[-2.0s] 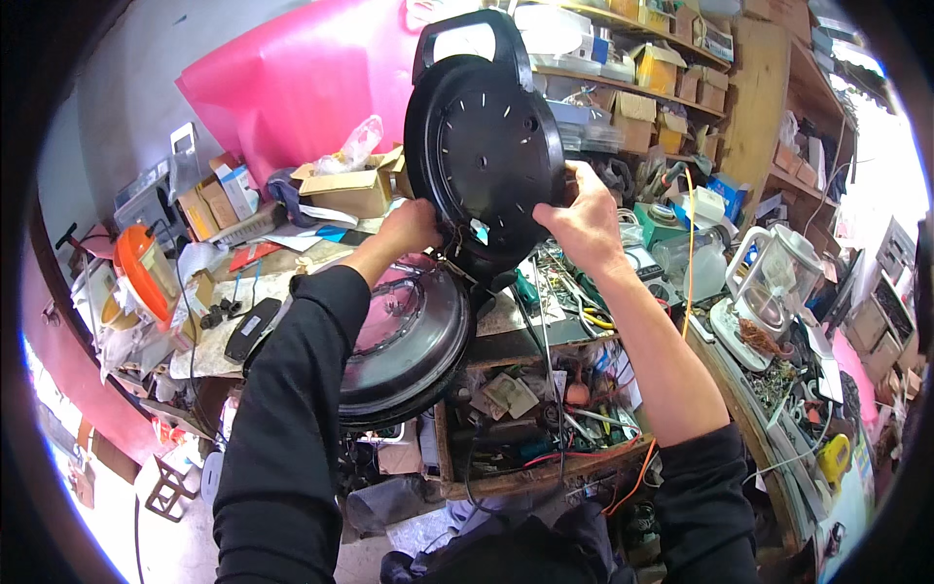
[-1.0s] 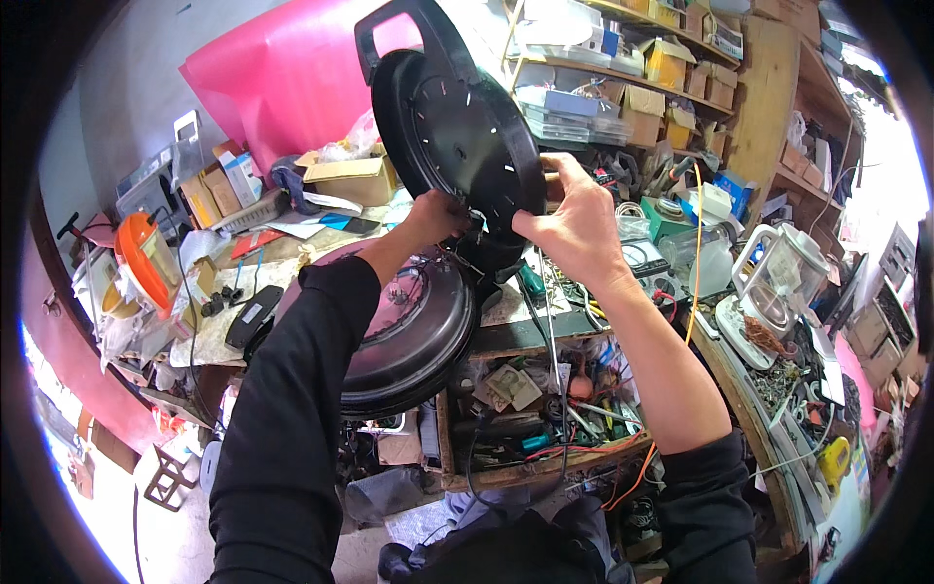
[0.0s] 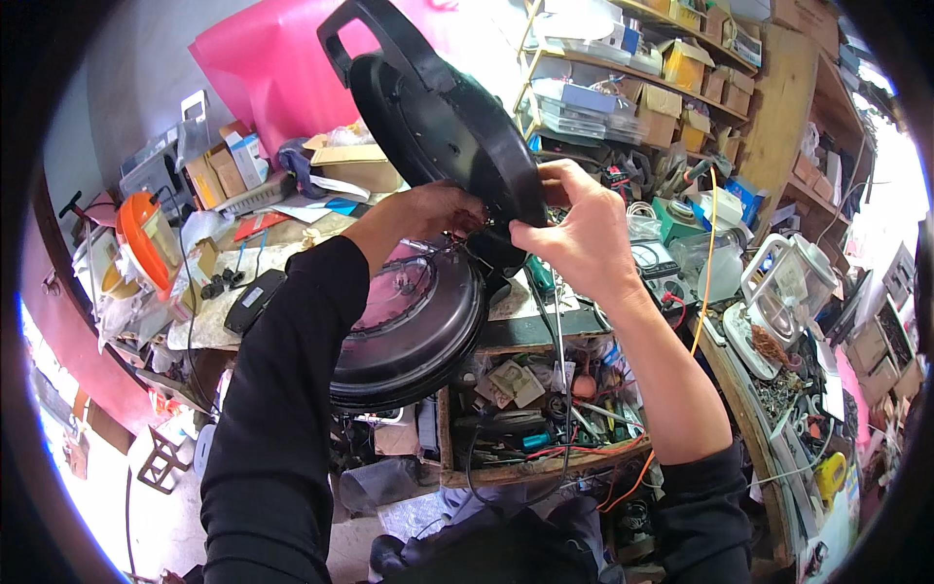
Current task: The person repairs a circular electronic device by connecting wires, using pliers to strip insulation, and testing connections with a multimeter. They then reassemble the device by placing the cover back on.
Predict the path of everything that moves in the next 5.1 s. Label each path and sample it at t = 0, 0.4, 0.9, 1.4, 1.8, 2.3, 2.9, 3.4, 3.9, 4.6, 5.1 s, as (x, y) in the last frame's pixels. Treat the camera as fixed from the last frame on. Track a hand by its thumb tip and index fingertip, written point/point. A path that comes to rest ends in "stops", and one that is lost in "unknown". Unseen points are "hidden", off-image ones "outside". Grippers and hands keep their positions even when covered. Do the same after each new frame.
round black electric griddle with hinged cover: (445, 149) (445, 153) (423, 157) (411, 163) (412, 175) (390, 201) (346, 288) (361, 306) stops
left hand: (484, 212)/(486, 210) (480, 213)/(473, 219) (479, 214)/(479, 207) (476, 226)/(481, 216) (465, 224)/(481, 218) (284, 243)/(288, 215) (193, 321)/(203, 294) (228, 378)/(225, 359) (264, 419)/(257, 401) (240, 353)/(256, 350) (232, 317)/(246, 316)
right hand: (521, 225)/(533, 179) (518, 227)/(533, 183) (498, 244)/(512, 194) (492, 250)/(505, 194) (488, 257)/(499, 202) (482, 271)/(482, 212) (462, 331)/(440, 281) (442, 382)/(423, 343) (523, 222)/(519, 226) (496, 253)/(488, 260) (505, 308)/(499, 308)

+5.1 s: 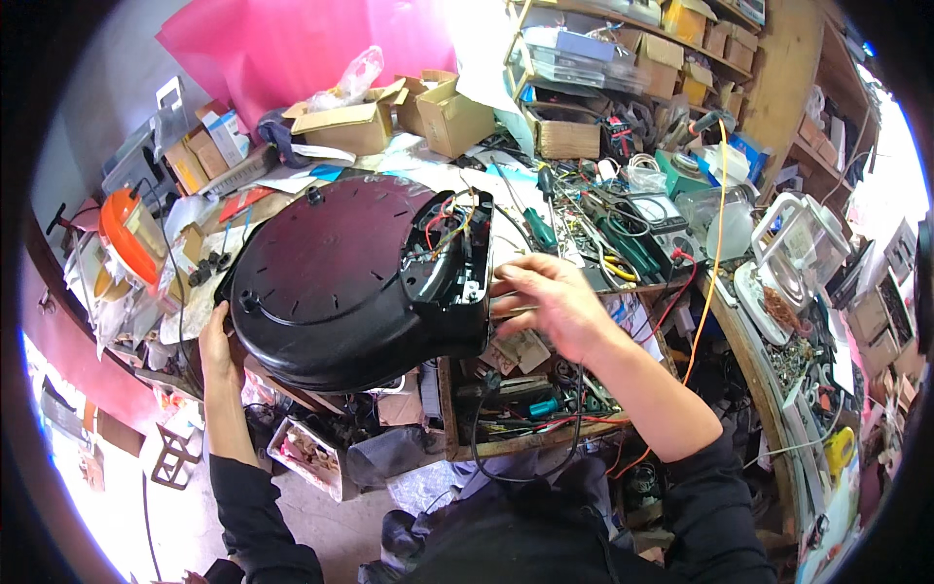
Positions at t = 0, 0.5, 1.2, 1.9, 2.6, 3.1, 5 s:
black power cord: (579, 409) (579, 409) (579, 409) (579, 409) (565, 275) (599, 282) (535, 329)
left hand: (221, 301)/(236, 298) (223, 296)/(239, 290) (225, 308)/(239, 305) (224, 312)/(241, 306) (207, 327)/(195, 303) (385, 240)/(390, 226) (408, 190)/(402, 194)
right hand: (507, 268)/(501, 269) (482, 243)/(477, 201) (464, 191)/(461, 181) (506, 212)/(478, 178) (541, 127)/(543, 128) (553, 103)/(561, 102) (601, 231)/(614, 209)

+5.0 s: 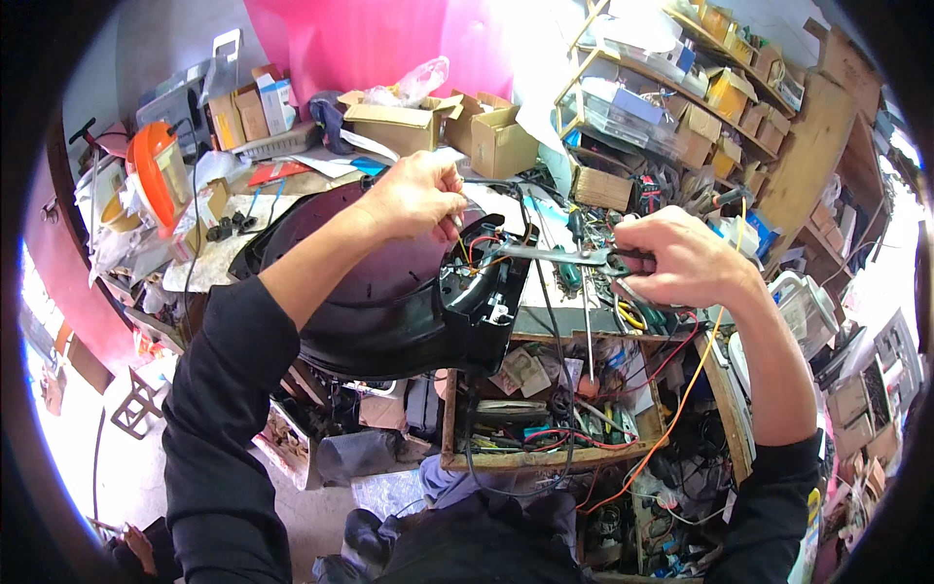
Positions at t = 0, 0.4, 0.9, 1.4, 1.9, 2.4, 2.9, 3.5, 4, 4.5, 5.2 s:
black power cord: (559, 350) (559, 350) (559, 350) (557, 346) (572, 309) (584, 306) (638, 308) (637, 285) (465, 272) (526, 272) (604, 265)
large metal scissors: (591, 258) (577, 256) (555, 261) (570, 264) (603, 299) (668, 247) hidden hidden hidden hidden hidden
left hand: (465, 202)/(458, 205) (468, 198)/(463, 203) (470, 199)/(465, 200) (470, 173)/(468, 174) (514, 97)/(515, 103) (276, 81)/(289, 77) (294, 166)/(341, 111) (624, 367)/(627, 348) (594, 309)/(605, 310) (620, 322)/(626, 332) (632, 333)/(636, 335)
right hand: (634, 276)/(646, 260) (605, 269)/(624, 251) (597, 272)/(612, 252) (619, 265)/(625, 253) (571, 344)/(586, 321) (584, 172)/(600, 153) outside outside unknown

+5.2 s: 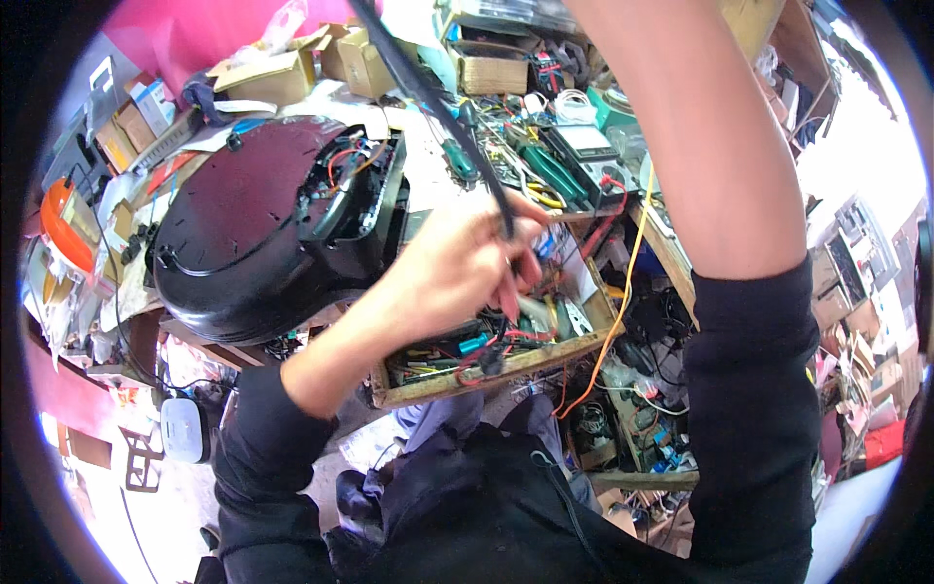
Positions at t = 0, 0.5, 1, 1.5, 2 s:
black power cord: (452, 128) (336, 188) (471, 119) (187, 173) (279, 354)
large metal scissors: hidden hidden outside (499, 13) (276, 132)
left hand: (526, 206)/(538, 209) (495, 190)/(527, 184) (486, 212)/(505, 218) (302, 85)/(411, 75) (201, 192)/(239, 178)
right hand: outside outside outside outside (315, 221)/(331, 153)

